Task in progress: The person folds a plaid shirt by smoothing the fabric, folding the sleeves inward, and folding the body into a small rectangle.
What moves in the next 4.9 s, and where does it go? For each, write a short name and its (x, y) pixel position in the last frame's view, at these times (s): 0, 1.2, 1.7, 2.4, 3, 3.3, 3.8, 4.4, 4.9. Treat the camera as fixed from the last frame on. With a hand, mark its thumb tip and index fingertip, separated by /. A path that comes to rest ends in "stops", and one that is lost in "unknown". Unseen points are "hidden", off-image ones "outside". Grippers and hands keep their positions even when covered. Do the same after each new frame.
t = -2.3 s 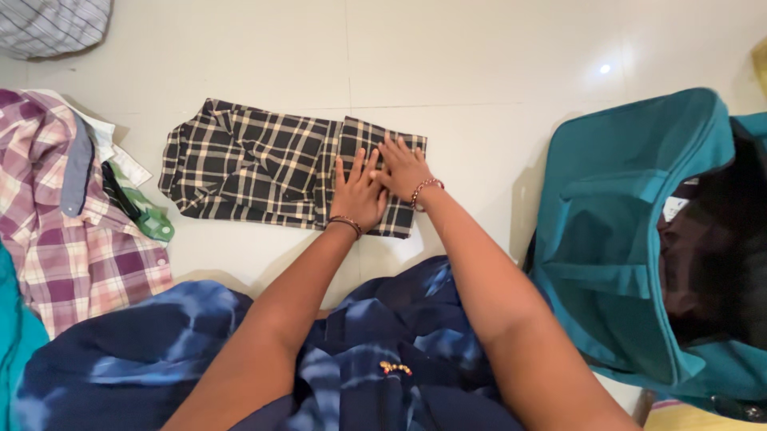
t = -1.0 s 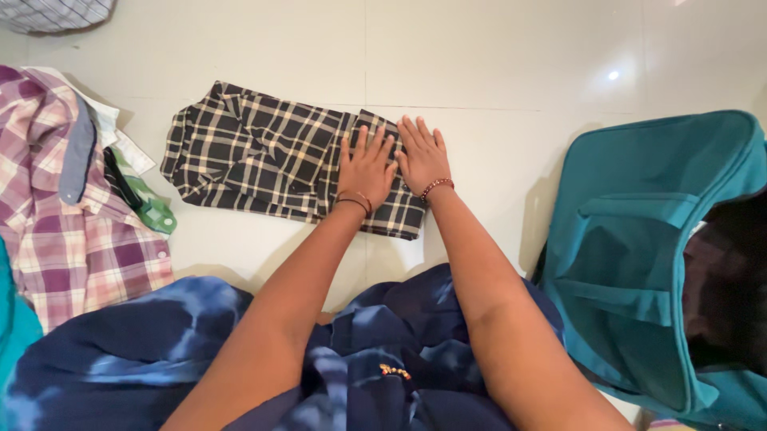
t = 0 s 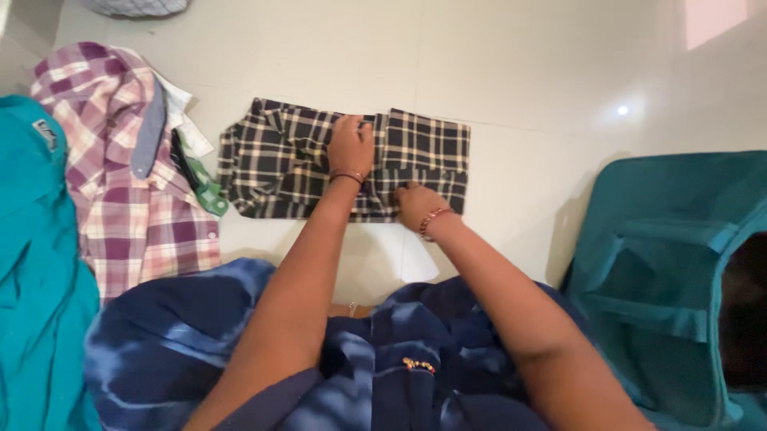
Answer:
black and cream plaid shirt: (344, 163) (408, 162) (406, 173) (390, 221) (399, 183) (399, 182) (399, 191) (400, 186) (395, 184)
left hand: (368, 122)/(362, 115) (344, 195)/(328, 187) (349, 196)/(360, 190) (327, 291)/(356, 275) (367, 190)/(353, 188) (353, 179)/(353, 177) (357, 179)/(362, 174) (353, 165)/(354, 147) (360, 150)/(352, 145)
right hand: (399, 215)/(400, 197) (417, 215)/(449, 187) (432, 226)/(423, 213) (455, 265)/(453, 260) (457, 184)/(453, 193) (460, 201)/(461, 185) (440, 187)/(446, 173) (471, 168)/(469, 164) (448, 170)/(454, 164)

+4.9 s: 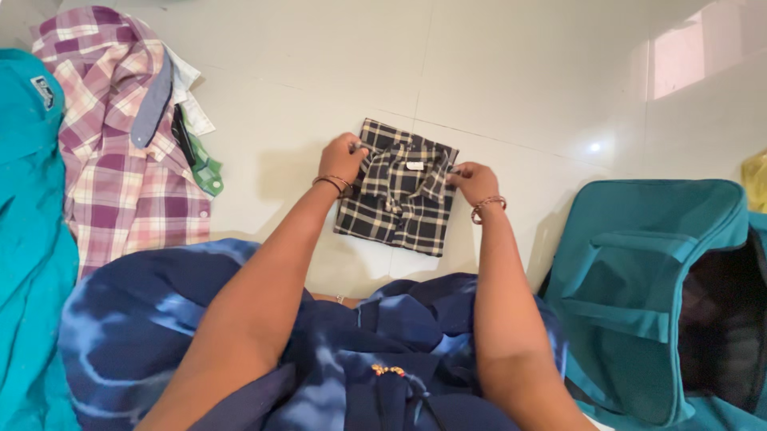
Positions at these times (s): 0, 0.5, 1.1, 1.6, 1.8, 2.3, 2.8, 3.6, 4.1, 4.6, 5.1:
black and cream plaid shirt: (397, 187) (402, 177) (410, 171) (410, 171) (408, 170) (404, 171) (403, 168) (400, 158) (381, 179) (388, 201) (390, 199)
left hand: (366, 150)/(359, 145) (373, 128)/(365, 109) (378, 174)/(357, 133) (368, 142)/(367, 143) (402, 138)/(378, 152) (377, 141)/(388, 111) (382, 137)/(391, 131) (371, 171)/(341, 167) (364, 219)/(349, 207) (339, 179)/(328, 174) (348, 163)/(344, 169)
right hand: (448, 178)/(453, 173) (457, 166)/(471, 147) (454, 166)/(476, 147) (463, 156)/(469, 129) (436, 152)/(438, 137) (417, 150)/(438, 120) (427, 147)/(433, 144) (414, 167)/(423, 166) (407, 203)/(405, 183) (430, 163)/(439, 148) (429, 167)/(430, 165)

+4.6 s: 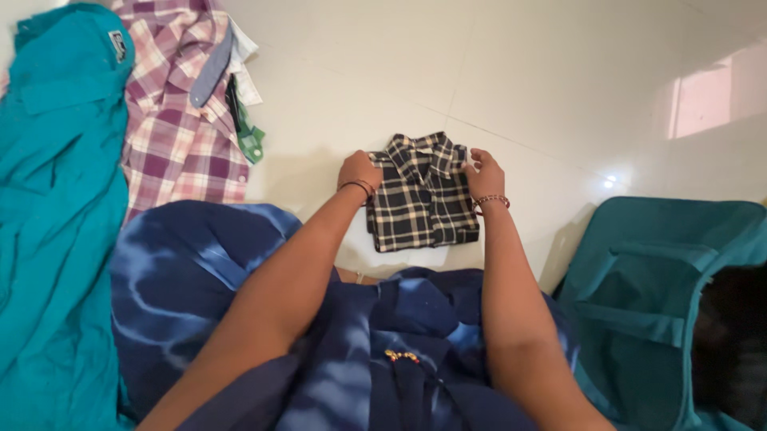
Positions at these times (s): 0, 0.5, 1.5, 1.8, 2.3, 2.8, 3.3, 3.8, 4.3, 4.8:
black and cream plaid shirt: (421, 195) (423, 193) (421, 179) (422, 172) (418, 169) (417, 169) (415, 163) stops
left hand: (378, 168)/(367, 163) (388, 155)/(383, 160) (381, 172)/(373, 133) (418, 214)/(427, 177) (426, 214)/(424, 177) (426, 210)/(424, 176) (399, 167)/(380, 138) (414, 167)/(400, 138) (398, 134)/(385, 107) (422, 164)/(405, 136)
right hand: (464, 164)/(474, 151) (464, 166)/(465, 165) (451, 191)/(479, 146) (429, 187)/(440, 169) (429, 167)/(442, 152) (448, 158)/(469, 146) (427, 172)/(443, 153) stops

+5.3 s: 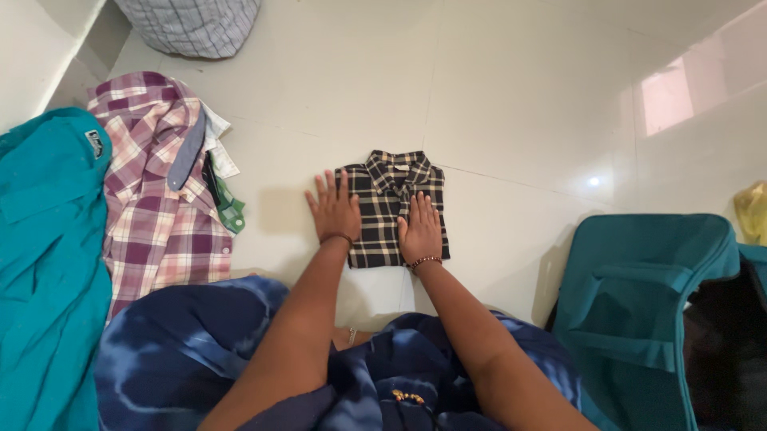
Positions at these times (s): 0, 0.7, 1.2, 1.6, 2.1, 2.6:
black and cream plaid shirt: (389, 210) (383, 238) (384, 253) (384, 250) (400, 240) (402, 249)
left hand: (356, 197)/(342, 171) (343, 225)/(323, 201) (355, 261)/(335, 249) (344, 255)/(339, 250) (399, 307)/(387, 258) (399, 324)/(413, 308)
right hand: (402, 217)/(415, 197) (401, 251)/(408, 227) (417, 257)/(429, 254) (410, 262)/(424, 260) (392, 258)/(398, 256) (398, 261)/(410, 262)

